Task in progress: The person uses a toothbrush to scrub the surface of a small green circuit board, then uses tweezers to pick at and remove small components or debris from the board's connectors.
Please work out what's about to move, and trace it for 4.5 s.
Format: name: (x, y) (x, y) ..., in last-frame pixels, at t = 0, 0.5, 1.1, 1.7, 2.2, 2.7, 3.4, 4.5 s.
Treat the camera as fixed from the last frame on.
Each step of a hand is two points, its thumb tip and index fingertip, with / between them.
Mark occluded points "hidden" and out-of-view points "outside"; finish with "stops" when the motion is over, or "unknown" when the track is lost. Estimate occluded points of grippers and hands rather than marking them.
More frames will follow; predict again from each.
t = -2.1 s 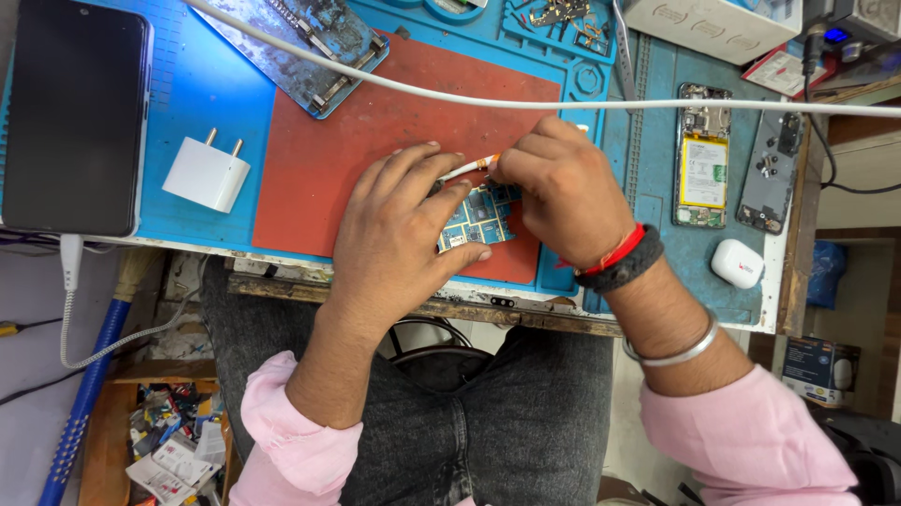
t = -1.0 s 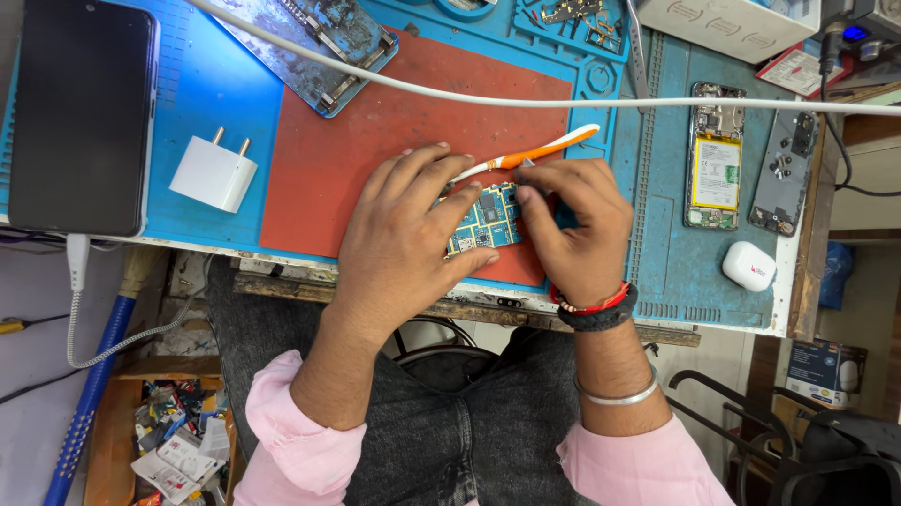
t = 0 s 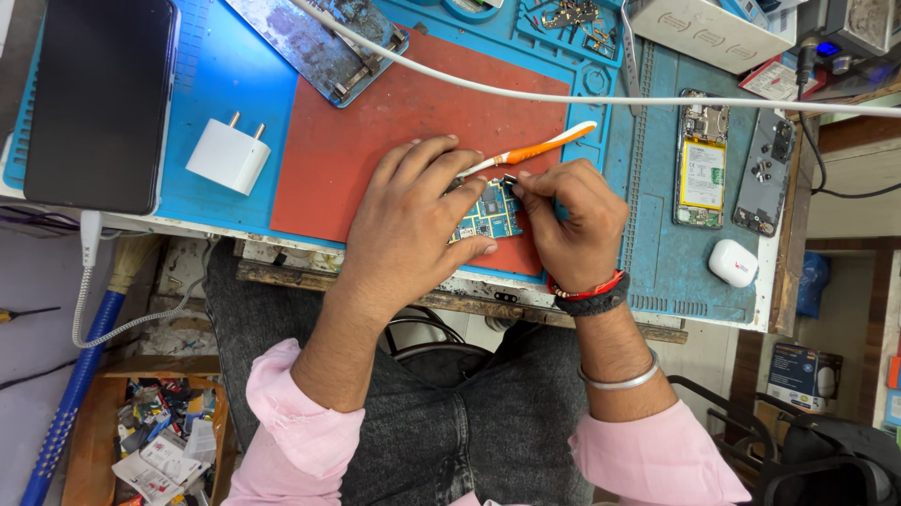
small metal tweezers: (511, 180) (511, 182) (502, 172) (533, 181) (525, 177) (519, 176) hidden (518, 174)
right hand: (519, 186)/(529, 188) (525, 186)/(532, 200) (510, 181)/(515, 191) (542, 190)/(547, 175) (536, 186)/(539, 176) (531, 185)/(535, 176) (524, 180)/(513, 166) (531, 177)/(529, 165)

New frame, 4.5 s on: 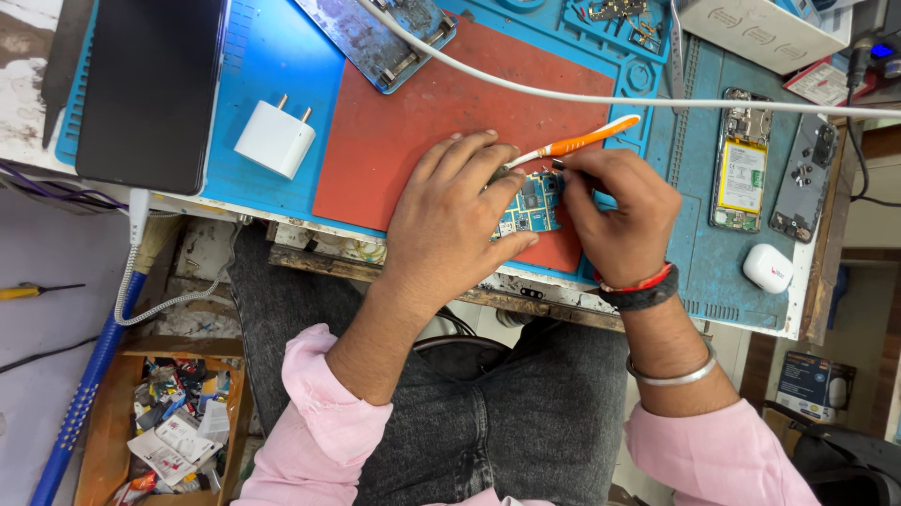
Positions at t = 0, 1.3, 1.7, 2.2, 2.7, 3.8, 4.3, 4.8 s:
small metal tweezers: (558, 166) hidden hidden hidden hidden hidden (578, 140) (562, 142)
right hand: (570, 169)/(570, 157) (579, 177)/(569, 170) (585, 171)/(573, 170) (580, 173)/(570, 168) (579, 176)/(560, 162) (574, 173)/(545, 158) (576, 176)/(563, 159) (553, 177)/(555, 164)

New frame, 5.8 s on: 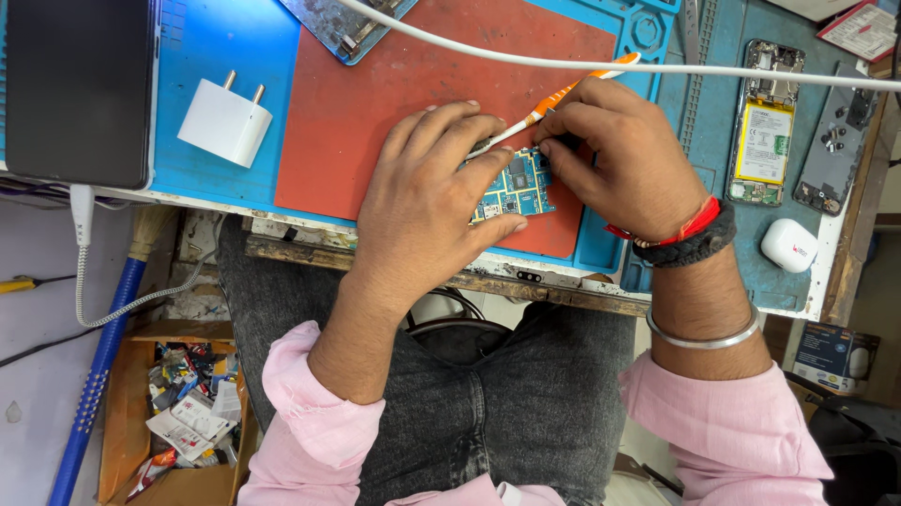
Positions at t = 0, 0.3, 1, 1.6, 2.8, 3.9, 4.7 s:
right hand: (551, 155)/(541, 136) (551, 154)/(540, 138) (552, 153)/(548, 137) (551, 142)/(558, 133) (546, 158)/(538, 138) (558, 163)/(548, 160) (544, 157)/(547, 147)

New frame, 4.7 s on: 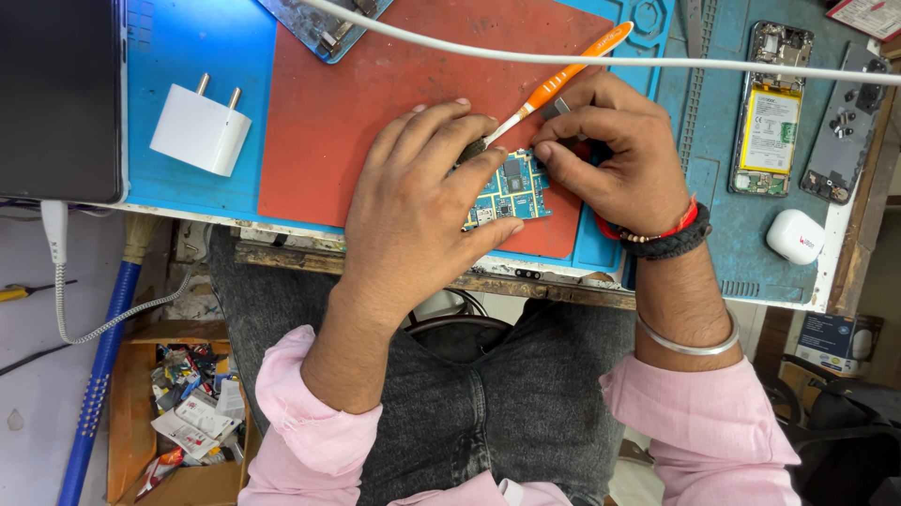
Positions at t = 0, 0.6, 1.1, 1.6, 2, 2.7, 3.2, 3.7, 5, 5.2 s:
small metal tweezers: (562, 108) (556, 108) (544, 102) hidden hidden (568, 121) (570, 109) (524, 139) hidden hidden
right hand: (541, 151)/(544, 139) (539, 152)/(544, 138) (551, 140)/(543, 136) (555, 134)/(550, 140) (555, 124)/(554, 134) (558, 150)/(562, 151) (565, 125)/(586, 82) (538, 139)/(533, 123) (554, 144)/(530, 142) (557, 158)/(531, 150)

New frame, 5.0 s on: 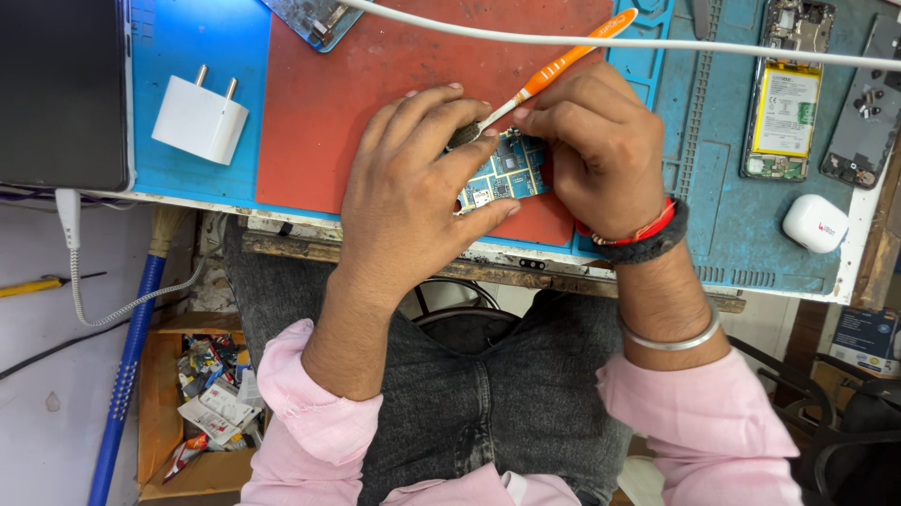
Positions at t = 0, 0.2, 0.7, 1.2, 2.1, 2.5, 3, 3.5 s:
right hand: (554, 125)/(527, 123) (557, 139)/(528, 131) (539, 148)/(514, 131) (553, 137)/(518, 129) (542, 119)/(541, 119) (543, 123)/(539, 126) (545, 122)/(540, 128) (547, 136)/(526, 128)

